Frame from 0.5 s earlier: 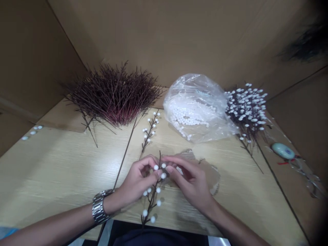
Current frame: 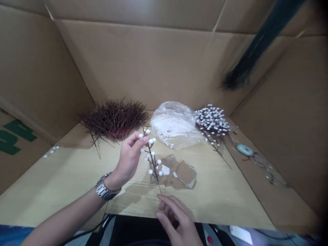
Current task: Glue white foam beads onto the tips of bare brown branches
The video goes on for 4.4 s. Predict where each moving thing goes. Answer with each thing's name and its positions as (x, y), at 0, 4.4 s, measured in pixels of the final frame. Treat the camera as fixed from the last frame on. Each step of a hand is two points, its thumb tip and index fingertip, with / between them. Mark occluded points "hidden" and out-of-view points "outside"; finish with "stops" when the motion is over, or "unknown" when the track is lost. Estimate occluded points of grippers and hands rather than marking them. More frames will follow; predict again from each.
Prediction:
left hand: (149, 137)/(144, 143) (130, 176)/(126, 206)
right hand: (160, 213)/(156, 199) (192, 156)/(195, 169)

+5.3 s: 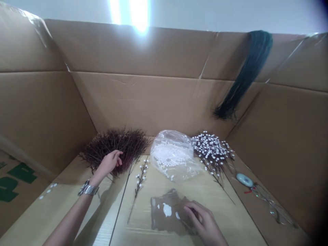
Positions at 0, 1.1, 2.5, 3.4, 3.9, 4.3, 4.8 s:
bare brown branch: hidden (158, 191) (156, 187) (159, 190) (166, 188) stops
cardboard scrap glue applicator: (187, 213) (197, 204) (182, 196) (188, 200) (186, 202) (188, 203) (190, 201)
left hand: (122, 152)/(123, 154) (156, 224)/(161, 222) (152, 220)/(158, 226) (161, 221)/(166, 232) (165, 223)/(170, 235) stops
right hand: (186, 206)/(184, 213) (195, 201)/(193, 195) (181, 197)/(179, 195) (188, 204)/(186, 203) (185, 207)/(186, 213) stops

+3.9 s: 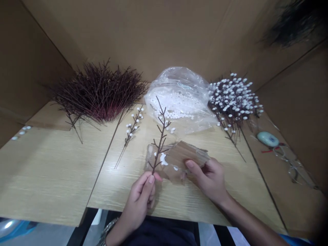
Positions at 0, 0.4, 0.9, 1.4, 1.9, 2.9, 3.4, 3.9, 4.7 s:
bare brown branch: (161, 139) (161, 137) (163, 138) (171, 139) (174, 139) (165, 137) (166, 136) (185, 145) (187, 150)
cardboard scrap glue applicator: (187, 156) (190, 157) (193, 156) (198, 162) (196, 165) (199, 147) (194, 147) (217, 152) (212, 151)
left hand: (153, 175)/(159, 184) (153, 175)/(160, 184) (153, 175)/(160, 184) (155, 178)/(163, 183) (156, 178)/(163, 185) (155, 176)/(161, 184) (155, 176)/(161, 185) (161, 182)/(170, 185) (163, 183)/(172, 185)
right hand: (185, 161)/(184, 167) (186, 161)/(185, 168) (187, 161)/(186, 167) (190, 168)/(188, 163) (188, 170)/(187, 165) (194, 156)/(198, 159) (191, 157)/(195, 161) (207, 164)/(216, 161) (203, 164)/(211, 162)

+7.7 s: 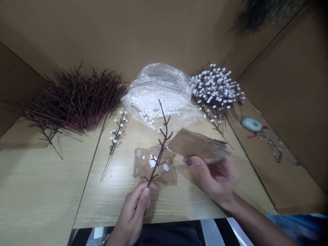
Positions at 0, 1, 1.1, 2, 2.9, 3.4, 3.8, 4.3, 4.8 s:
bare brown branch: (163, 145) (172, 149) (171, 150) (175, 154) (154, 146) (160, 149) stops
cardboard scrap glue applicator: (197, 146) (232, 145) (234, 143) (214, 151) (206, 126) (199, 124) (199, 125) stops
left hand: (146, 187)/(155, 189) (152, 188)/(159, 192) (152, 188)/(159, 191) (156, 189)/(162, 190) (145, 188)/(151, 194) (147, 190)/(154, 197) stops
right hand: (189, 160)/(196, 153) (214, 158)/(224, 156) (215, 159)/(225, 156) (202, 165)/(208, 160) (205, 139)/(208, 141) (200, 138)/(201, 136) (199, 139)/(202, 140) stops

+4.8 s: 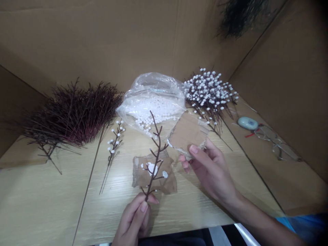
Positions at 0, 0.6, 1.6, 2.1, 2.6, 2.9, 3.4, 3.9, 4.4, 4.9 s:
bare brown branch: (157, 156) (157, 157) (159, 156) (163, 157) (167, 159) (167, 158) (166, 159) (176, 166) stops
cardboard scrap glue applicator: (188, 133) (187, 134) (197, 130) (206, 137) (216, 138) (211, 139) (221, 133) (229, 125) (232, 125) (228, 126)
right hand: (190, 147)/(193, 146) (189, 148)/(190, 146) (196, 146)/(198, 145) (200, 154)/(203, 149) (204, 155)/(210, 151) (200, 156)/(206, 156) (210, 152)/(216, 152) (222, 143)/(226, 144) stops

